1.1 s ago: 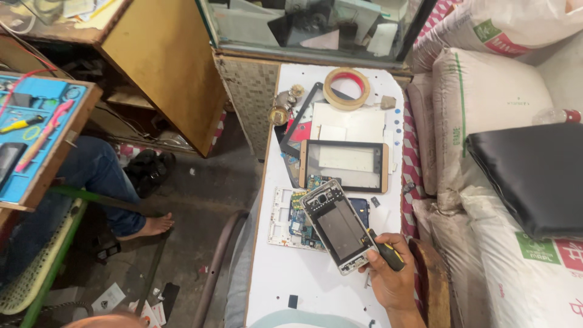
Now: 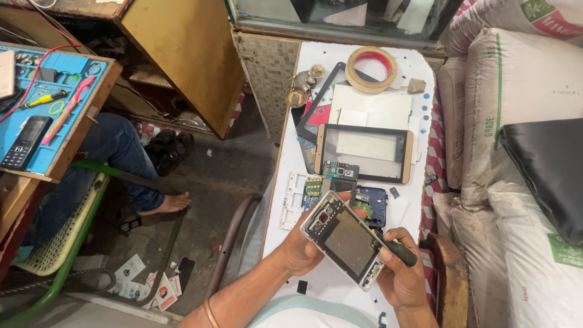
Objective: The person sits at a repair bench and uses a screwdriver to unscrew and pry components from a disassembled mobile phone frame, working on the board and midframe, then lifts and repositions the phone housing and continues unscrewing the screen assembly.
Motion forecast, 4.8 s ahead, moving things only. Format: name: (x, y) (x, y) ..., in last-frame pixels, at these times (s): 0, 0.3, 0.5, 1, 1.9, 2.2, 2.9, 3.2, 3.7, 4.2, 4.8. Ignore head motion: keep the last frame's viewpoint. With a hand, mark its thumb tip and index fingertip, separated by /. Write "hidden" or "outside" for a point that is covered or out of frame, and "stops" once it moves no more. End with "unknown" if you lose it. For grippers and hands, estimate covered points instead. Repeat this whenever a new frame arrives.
silver phone frame with screen assembly: (345, 241) (348, 220) (352, 207) (363, 222) (375, 236) (369, 230) (346, 222) (342, 219) (345, 222) stops
black and yellow screwdriver: (389, 244) (412, 236) (430, 248) (370, 266) (371, 260) (380, 255) (412, 240) (409, 247) stops
left hand: (309, 248)/(349, 194) (331, 247)/(334, 184) (341, 244)/(331, 182) (352, 257)/(345, 197) (360, 271)/(360, 212) (357, 266)/(352, 209) (340, 261)/(330, 206) (337, 255)/(326, 202) (338, 260)/(326, 205) (339, 261)/(328, 207) (339, 262)/(332, 210)
right hand: (386, 252)/(388, 240) (407, 238)/(412, 227) (425, 267)/(434, 242) (367, 276)/(373, 258) (363, 271)/(373, 253) (372, 263)/(382, 248) (405, 245)/(412, 230) (404, 252)/(407, 237) (404, 249)/(413, 235) stops

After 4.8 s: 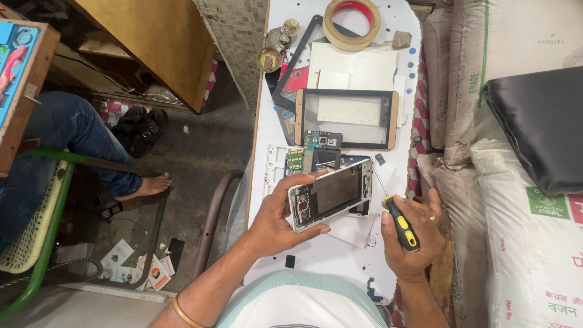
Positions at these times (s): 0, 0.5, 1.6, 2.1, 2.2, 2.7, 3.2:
silver phone frame with screen assembly: (331, 194) (327, 191) (322, 185) (316, 180) (314, 179) (322, 186) (336, 198)
black and yellow screwdriver: (393, 209) (388, 210) (387, 212) (383, 213) (382, 215) (382, 225) (371, 235)
left hand: (326, 232)/(315, 180) (325, 229)/(313, 179) (321, 224)/(304, 171) (317, 218)/(297, 167) (316, 217)/(295, 167) (320, 222)/(306, 174) (328, 233)/(321, 180)
right hand: (386, 213)/(394, 200) (382, 216)/(391, 201) (383, 217)/(389, 204) (379, 218)/(385, 206) (378, 220)/(382, 207) (380, 228)/(380, 215) (376, 243)/(367, 227)

